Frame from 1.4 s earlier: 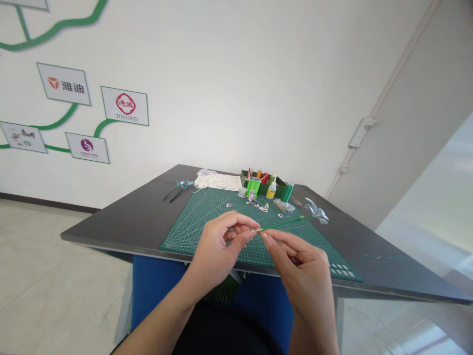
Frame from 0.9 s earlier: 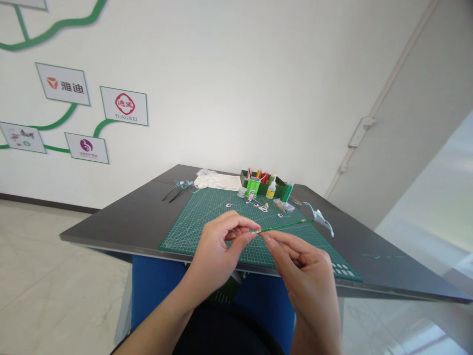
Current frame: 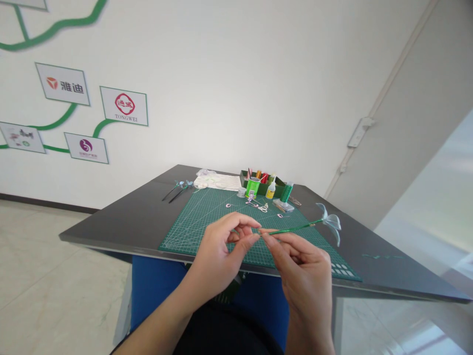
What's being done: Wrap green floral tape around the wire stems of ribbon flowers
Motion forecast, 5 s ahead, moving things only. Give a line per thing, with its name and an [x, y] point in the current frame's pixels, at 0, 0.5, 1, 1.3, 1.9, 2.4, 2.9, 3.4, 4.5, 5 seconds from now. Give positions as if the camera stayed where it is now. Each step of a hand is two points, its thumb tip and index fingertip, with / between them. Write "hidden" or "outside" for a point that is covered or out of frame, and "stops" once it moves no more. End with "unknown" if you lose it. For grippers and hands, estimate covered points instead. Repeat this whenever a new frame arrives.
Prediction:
pale blue ribbon flower with green wire stem: [305, 227] [314, 242] [319, 260] [319, 260] [304, 241] [306, 232] [303, 230] [301, 225] [289, 226] [287, 234]
left hand: [258, 233]/[261, 232] [257, 236]/[265, 234] [262, 246]/[269, 242] [264, 248]/[269, 242] [253, 236]/[257, 234] [258, 238]/[259, 237] [254, 233]/[258, 235] [261, 237]/[256, 237] [244, 226]/[254, 232] [247, 229]/[253, 238]
right hand: [262, 235]/[258, 243] [267, 243]/[261, 265] [270, 244]/[264, 241] [269, 244]/[263, 241] [261, 246]/[251, 243] [263, 242]/[254, 246] [261, 241]/[248, 239] [262, 235]/[252, 238] [261, 246]/[250, 242] [266, 256]/[250, 254]

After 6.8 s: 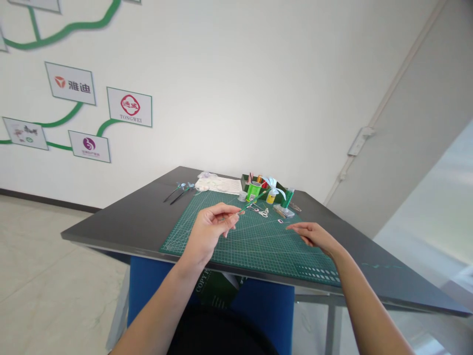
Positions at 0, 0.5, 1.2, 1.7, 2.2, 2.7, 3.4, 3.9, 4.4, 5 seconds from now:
pale blue ribbon flower with green wire stem: [262, 195] [269, 199] [290, 225] [290, 235] [291, 241] [302, 254] [278, 220] [274, 217] [285, 225] [292, 232]
thin green floral tape strand: [279, 247] [286, 252] hidden hidden hidden [294, 233] hidden hidden hidden hidden
left hand: [244, 219]/[241, 212] [248, 224]/[248, 219] [249, 232]/[259, 235] [246, 232]/[256, 241] [249, 236]/[258, 245] [253, 243]/[264, 253] [241, 228]/[251, 229] [243, 228]/[249, 228] [244, 231]/[256, 233] [248, 232]/[259, 236]
right hand: [288, 227]/[286, 230] [300, 216]/[294, 216] [261, 249]/[249, 248] [270, 264]/[255, 261] [282, 288]/[262, 285] [272, 196]/[259, 193] [266, 244]/[258, 244] [321, 228]/[318, 230] [253, 249]/[248, 228] [262, 250]/[249, 244]

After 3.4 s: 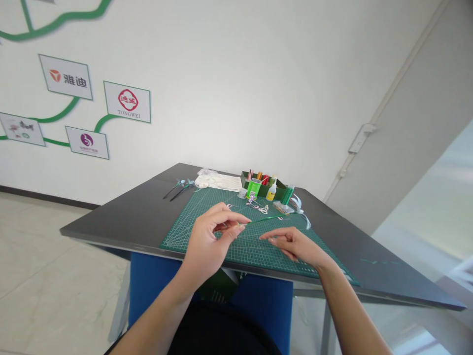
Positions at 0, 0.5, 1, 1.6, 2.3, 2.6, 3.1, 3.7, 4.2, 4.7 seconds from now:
pale blue ribbon flower with green wire stem: [279, 216] [275, 214] [287, 221] [294, 229] [296, 233] [295, 237] [302, 246] [284, 215] [279, 214] [288, 223]
thin green floral tape strand: hidden hidden hidden hidden hidden [302, 287] [305, 263] [272, 266] [299, 241] hidden
left hand: [242, 225]/[252, 226] [244, 225]/[250, 224] [245, 227]/[257, 230] [249, 228]/[260, 233] [248, 230]/[261, 236] [250, 232]/[261, 239] [252, 237]/[263, 244] [244, 223]/[255, 224] [244, 223]/[253, 224] [249, 228]/[259, 231]
right hand: [266, 240]/[259, 240] [321, 225]/[319, 227] [254, 246]/[249, 225] [263, 246]/[250, 240] [269, 253]/[255, 249] [297, 281]/[279, 277] [269, 183]/[255, 181] [258, 243]/[250, 242] [324, 235]/[323, 231] [258, 243]/[251, 226]

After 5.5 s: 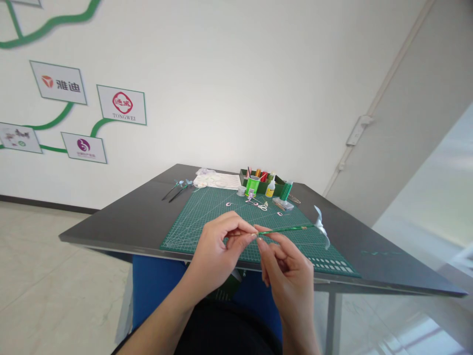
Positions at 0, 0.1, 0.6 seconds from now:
right hand: [258, 240]/[250, 232] [258, 241]/[250, 233] [263, 253]/[252, 242]

